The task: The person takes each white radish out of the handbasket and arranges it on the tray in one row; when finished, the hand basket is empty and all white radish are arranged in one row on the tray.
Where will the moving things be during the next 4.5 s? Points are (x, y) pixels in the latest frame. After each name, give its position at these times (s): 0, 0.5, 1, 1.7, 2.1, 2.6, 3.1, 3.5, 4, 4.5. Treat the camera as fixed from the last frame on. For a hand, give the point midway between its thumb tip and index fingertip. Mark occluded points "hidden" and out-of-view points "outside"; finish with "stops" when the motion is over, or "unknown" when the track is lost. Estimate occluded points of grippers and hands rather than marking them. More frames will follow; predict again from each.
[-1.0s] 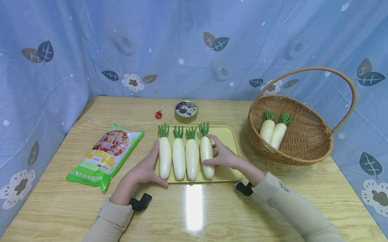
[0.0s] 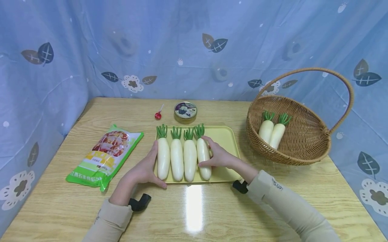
right hand: (200, 150) (201, 151) (203, 150) (212, 144) (217, 141) (227, 136) (242, 131) (258, 121) (271, 113) (272, 110)

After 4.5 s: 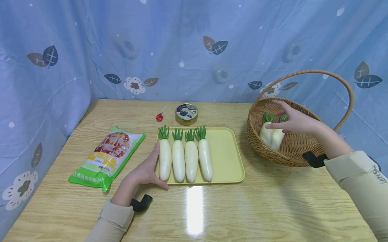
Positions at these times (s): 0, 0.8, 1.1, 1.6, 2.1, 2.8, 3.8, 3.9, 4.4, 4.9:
white radish with green top: (266, 133) (266, 133) (266, 133) (266, 133) (266, 133) (266, 132) (273, 124) (274, 123) (281, 121) (284, 119)
right hand: (272, 112) (270, 117) (267, 121) (266, 125) (264, 127) (264, 129) (274, 115) (275, 114) (281, 109) (286, 106)

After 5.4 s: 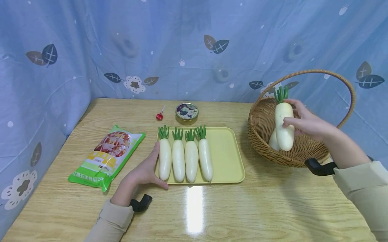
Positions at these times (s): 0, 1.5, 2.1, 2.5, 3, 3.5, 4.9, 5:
white radish with green top: (284, 124) (246, 149) (233, 155) (227, 156) (221, 158) (218, 159) stops
right hand: (287, 110) (245, 137) (231, 145) (226, 146) (220, 147) (216, 148) unknown

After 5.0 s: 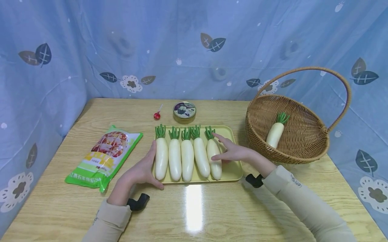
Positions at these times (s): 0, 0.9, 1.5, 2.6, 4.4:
right hand: (213, 145) (223, 139) (236, 132) (264, 112) (276, 120)

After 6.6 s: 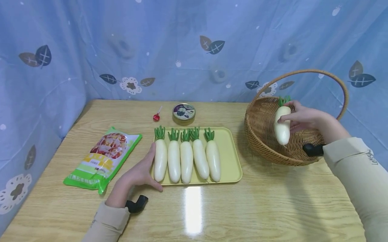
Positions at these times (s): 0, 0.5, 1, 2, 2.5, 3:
white radish with green top: (282, 124) (282, 129) (278, 138) (237, 155) (229, 158) hidden
right hand: (283, 112) (284, 115) (280, 122) (235, 141) (227, 146) unknown

